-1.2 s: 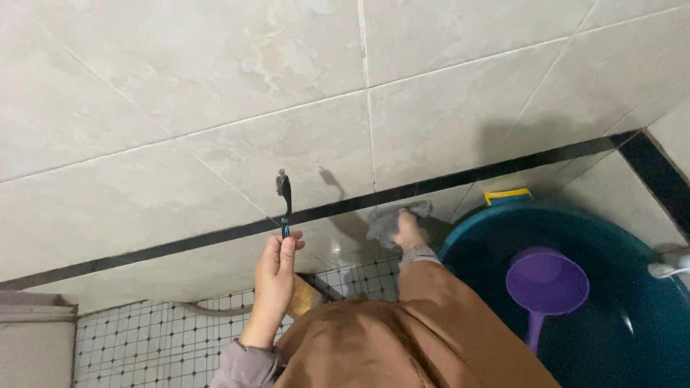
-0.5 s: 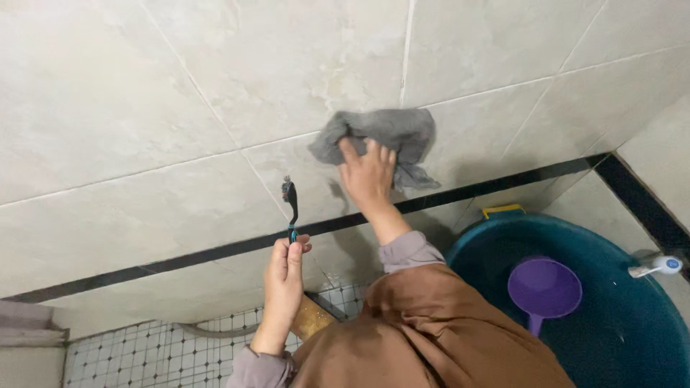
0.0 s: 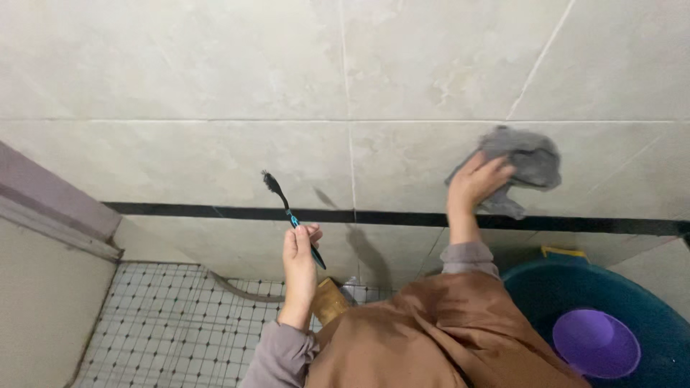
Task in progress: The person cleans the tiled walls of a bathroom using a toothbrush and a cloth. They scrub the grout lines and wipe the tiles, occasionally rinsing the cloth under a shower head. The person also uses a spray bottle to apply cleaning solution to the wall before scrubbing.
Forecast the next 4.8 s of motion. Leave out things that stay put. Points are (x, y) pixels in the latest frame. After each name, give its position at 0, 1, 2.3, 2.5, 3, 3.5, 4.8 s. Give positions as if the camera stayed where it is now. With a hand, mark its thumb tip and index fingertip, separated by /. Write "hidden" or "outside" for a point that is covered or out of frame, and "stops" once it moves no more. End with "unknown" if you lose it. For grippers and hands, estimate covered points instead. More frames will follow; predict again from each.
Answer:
black and blue toothbrush: (292, 218) (174, 323) (227, 329) (218, 316) (160, 362) (141, 371) (257, 263)
gray cleaning cloth: (509, 167) (325, 270) (238, 363) (226, 363) outside outside (224, 329)
left hand: (299, 228)/(311, 231) (180, 326)/(192, 314) (235, 374)/(216, 363) (217, 381)/(203, 380) outside outside (212, 322)/(199, 312)
right hand: (478, 151)/(507, 151) (335, 257)/(326, 242) (230, 334)/(234, 344) (217, 321)/(219, 330) (160, 370)/(158, 372) (143, 378)/(144, 376) (265, 268)/(262, 267)

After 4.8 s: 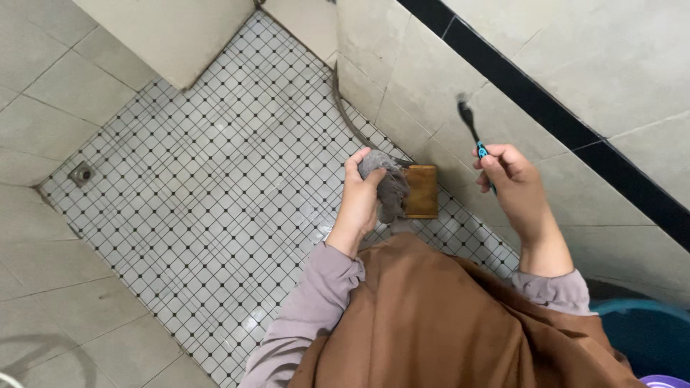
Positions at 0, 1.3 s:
black and blue toothbrush: (480, 147) (365, 96)
gray cleaning cloth: (386, 183) (328, 135)
left hand: (382, 169)/(369, 149) (329, 119)/(336, 108)
right hand: (487, 158)/(480, 153) (365, 105)/(365, 97)

